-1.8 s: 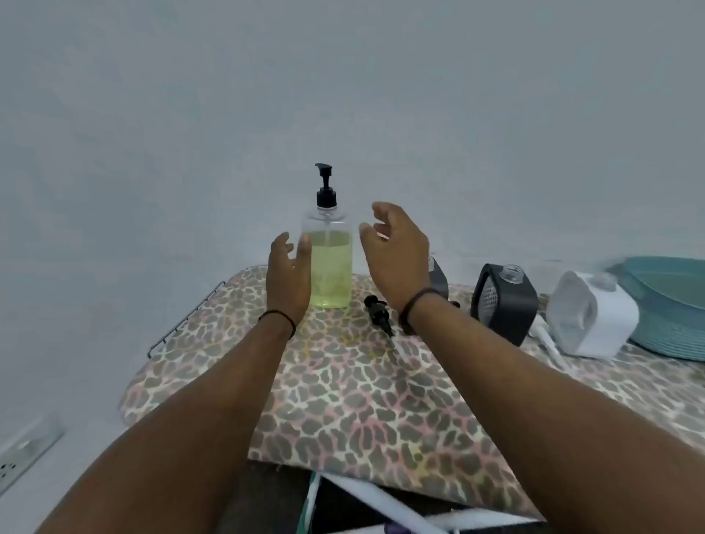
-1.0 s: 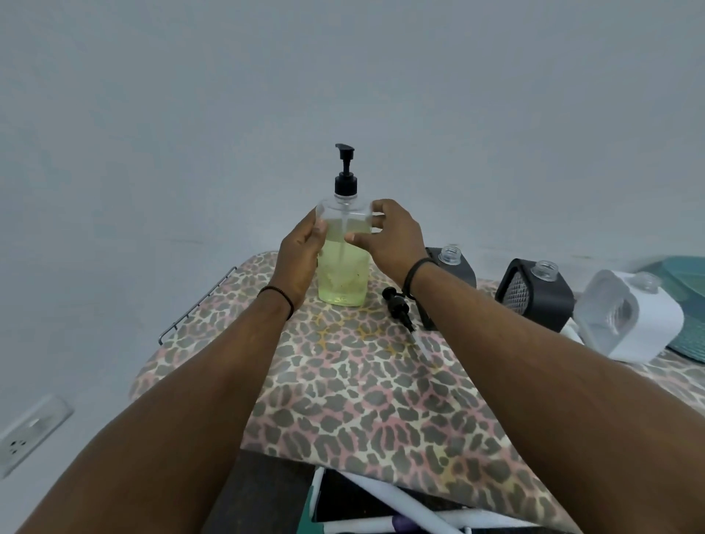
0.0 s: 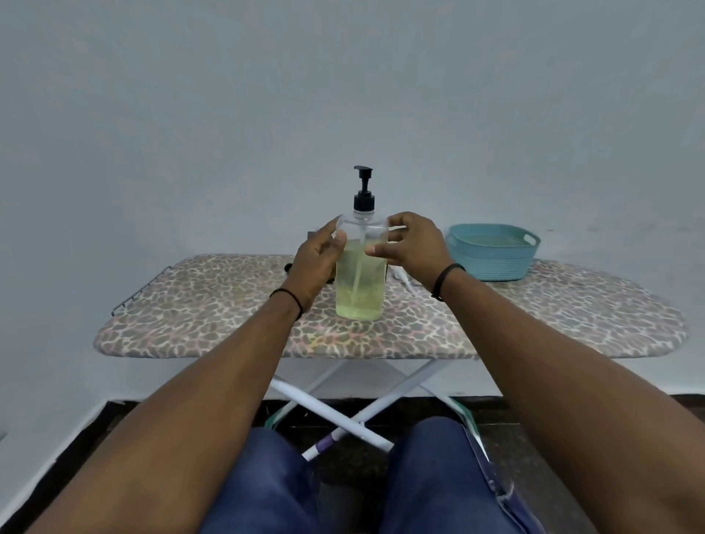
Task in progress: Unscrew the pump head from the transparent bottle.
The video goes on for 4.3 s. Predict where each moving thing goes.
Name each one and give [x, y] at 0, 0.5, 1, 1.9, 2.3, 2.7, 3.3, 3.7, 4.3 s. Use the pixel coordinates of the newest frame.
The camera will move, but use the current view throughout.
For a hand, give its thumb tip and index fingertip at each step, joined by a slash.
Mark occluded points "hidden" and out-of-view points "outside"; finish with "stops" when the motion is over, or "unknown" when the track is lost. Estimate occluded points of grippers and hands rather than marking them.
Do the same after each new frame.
transparent bottle of yellow liquid: [361, 266] [367, 283] stops
black pump head with long tube: [363, 199] [370, 223] [369, 222] [370, 220] [369, 221] [371, 219] stops
left hand: [345, 230]/[347, 215] [364, 268]/[353, 240] [379, 260]/[354, 231] [387, 261]/[363, 229] [383, 262]/[360, 232] [387, 261]/[362, 231] [384, 262]/[362, 231] [389, 260]/[364, 228] [387, 266]/[363, 230]
right hand: [365, 254]/[387, 229] [374, 273]/[389, 250] [350, 210]/[383, 223] [355, 224]/[378, 222] [359, 224]/[366, 229] [341, 216]/[376, 217] [362, 224]/[384, 236] [350, 217]/[387, 234] [360, 219]/[386, 238]

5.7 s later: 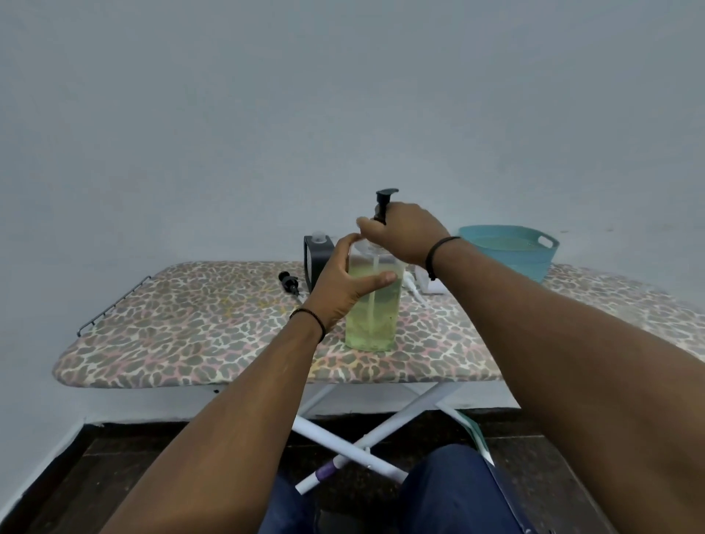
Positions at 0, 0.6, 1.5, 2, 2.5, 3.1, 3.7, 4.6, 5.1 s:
right hand: [363, 221]/[387, 236] [370, 214]/[389, 234] [357, 221]/[379, 240] [369, 211]/[387, 232] [346, 221]/[388, 237] [363, 228]/[378, 239] [371, 219]/[383, 238] [370, 215]/[385, 231] [346, 208]/[386, 229]

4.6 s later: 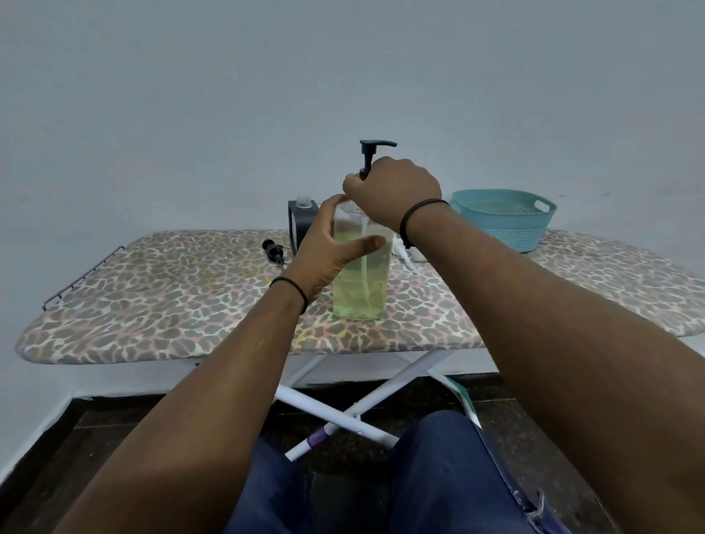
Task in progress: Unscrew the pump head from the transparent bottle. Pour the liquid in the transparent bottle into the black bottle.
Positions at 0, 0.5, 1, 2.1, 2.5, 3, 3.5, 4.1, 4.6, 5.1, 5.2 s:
black pump head with long tube: [366, 172] [368, 168] [365, 173] [366, 173] [370, 152] [390, 72] outside outside outside [465, 255] [461, 267]
left hand: [383, 233]/[350, 191] [386, 235]/[352, 195] [386, 235]/[352, 193] [381, 238]/[352, 197] [384, 240]/[357, 204] [382, 229]/[347, 195] [372, 213]/[338, 180] [371, 196]/[343, 155] [385, 183]/[358, 136] [382, 216]/[348, 192] [383, 226]/[354, 202]
right hand: [358, 175]/[374, 193] [330, 165]/[375, 189] [349, 182]/[363, 178] [347, 182]/[367, 188] [356, 159]/[367, 159] [372, 84]/[387, 76] [400, 9]/[421, 0] outside outside [467, 265]/[464, 250] [464, 276]/[459, 263]

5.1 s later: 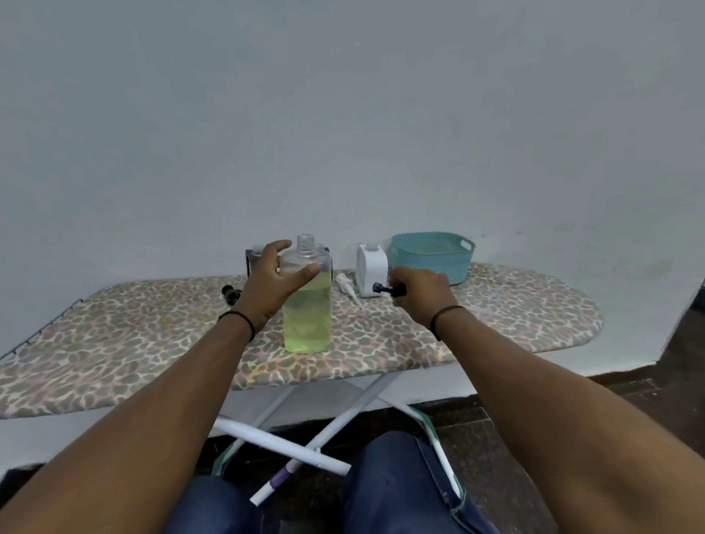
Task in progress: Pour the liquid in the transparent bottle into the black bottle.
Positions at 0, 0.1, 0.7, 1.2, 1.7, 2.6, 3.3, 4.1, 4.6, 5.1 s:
transparent bottle of yellow liquid: [307, 298] [307, 298] [307, 298] [312, 296] [337, 289] stops
black pump head with long tube: [397, 291] [395, 301] [372, 315] [377, 317] stops
black square bottle with clear sides: [257, 266] [257, 266] [257, 266] [257, 266] [257, 266] [257, 266] [258, 276] [218, 301] [229, 325] [234, 322]
left hand: [316, 265]/[293, 244] [318, 272]/[299, 252] [312, 291]/[299, 274] [303, 286]/[305, 276] [329, 277]/[328, 272] [217, 268]/[220, 289] [195, 278]/[198, 290] [196, 288]/[190, 287] [214, 329]/[208, 322] [231, 322]/[219, 311]
right hand: [397, 299]/[393, 287] [397, 308]/[391, 298] [373, 313]/[371, 289] [310, 313]/[326, 276] [337, 305]/[348, 265] [285, 239]/[293, 250] [251, 274]/[274, 271] [228, 306]/[244, 291] [256, 323]/[257, 303] [265, 313]/[273, 303]

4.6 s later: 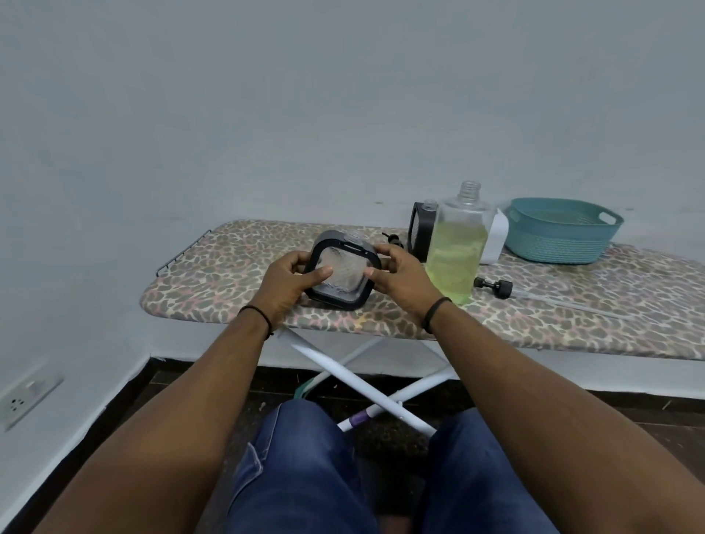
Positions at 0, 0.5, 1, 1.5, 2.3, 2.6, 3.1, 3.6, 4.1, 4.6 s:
transparent bottle of yellow liquid: [458, 249] [458, 249] [458, 249] [454, 249] [481, 294] [498, 371] [474, 399] [481, 400] [489, 403] [497, 401]
black square bottle with clear sides: [343, 270] [348, 268] [353, 268] [351, 268] [353, 292] [353, 345] [357, 368] [360, 365] [362, 370] [365, 375]
left hand: [330, 271]/[322, 264] [345, 267]/[333, 255] [348, 265]/[340, 257] [344, 266]/[336, 258] [343, 289]/[337, 277] [338, 340]/[333, 329] [349, 362]/[348, 342] [350, 360]/[349, 337] [354, 369]/[352, 342] [356, 371]/[357, 347]
right hand: [368, 272]/[370, 253] [380, 263]/[386, 254] [466, 251]/[500, 234] [437, 257]/[453, 227] [461, 295]/[478, 257] [475, 378]/[484, 319] [448, 417]/[452, 342] [452, 417]/[454, 338] [460, 425]/[457, 342] [468, 426]/[460, 342]

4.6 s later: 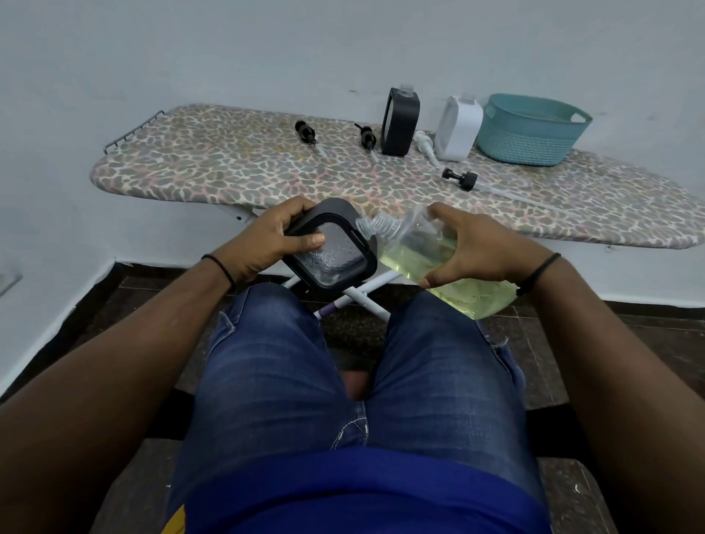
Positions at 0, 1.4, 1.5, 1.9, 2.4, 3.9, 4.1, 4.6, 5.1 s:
transparent bottle of yellow liquid: [447, 264] [450, 249] [448, 247] [450, 246] [453, 247] [460, 248] stops
right hand: [420, 285]/[421, 218] [425, 274]/[413, 209] [423, 273]/[411, 208] [422, 270]/[410, 204] [427, 272]/[413, 205] [432, 274]/[416, 204] stops

